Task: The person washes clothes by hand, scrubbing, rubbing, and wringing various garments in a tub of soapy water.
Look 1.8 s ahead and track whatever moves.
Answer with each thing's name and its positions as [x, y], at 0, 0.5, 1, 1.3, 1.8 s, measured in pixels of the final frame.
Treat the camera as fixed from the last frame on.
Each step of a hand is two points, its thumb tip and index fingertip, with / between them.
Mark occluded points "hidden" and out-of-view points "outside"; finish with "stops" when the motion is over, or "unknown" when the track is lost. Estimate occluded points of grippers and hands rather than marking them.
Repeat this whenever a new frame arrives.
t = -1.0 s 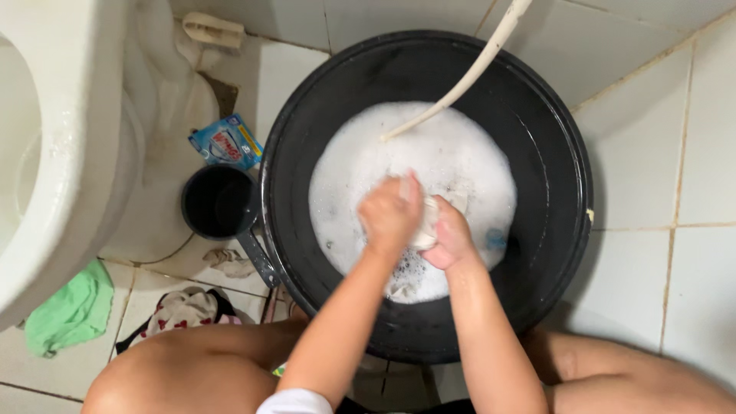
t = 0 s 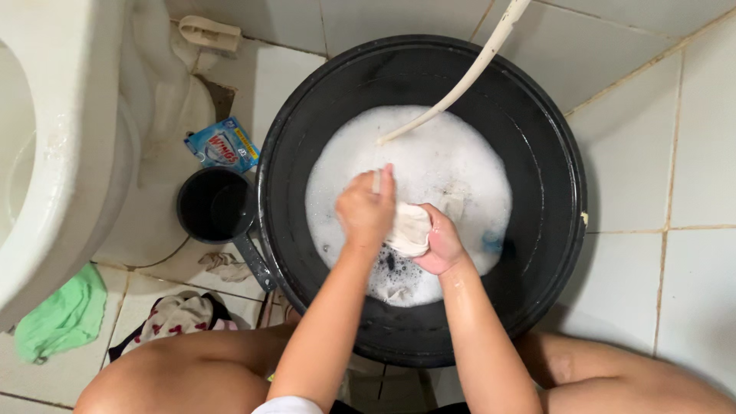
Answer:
small white garment: [408, 229] [381, 220] [395, 278] [385, 269] [400, 225]
left hand: [389, 169]/[385, 181] [339, 193]/[342, 200] [377, 274]/[369, 271] [377, 261]/[373, 256] [386, 243]/[382, 214]
right hand: [421, 204]/[401, 208] [421, 203]/[413, 210] [413, 262]/[416, 266] [397, 274]/[388, 267] [407, 227]/[405, 229]

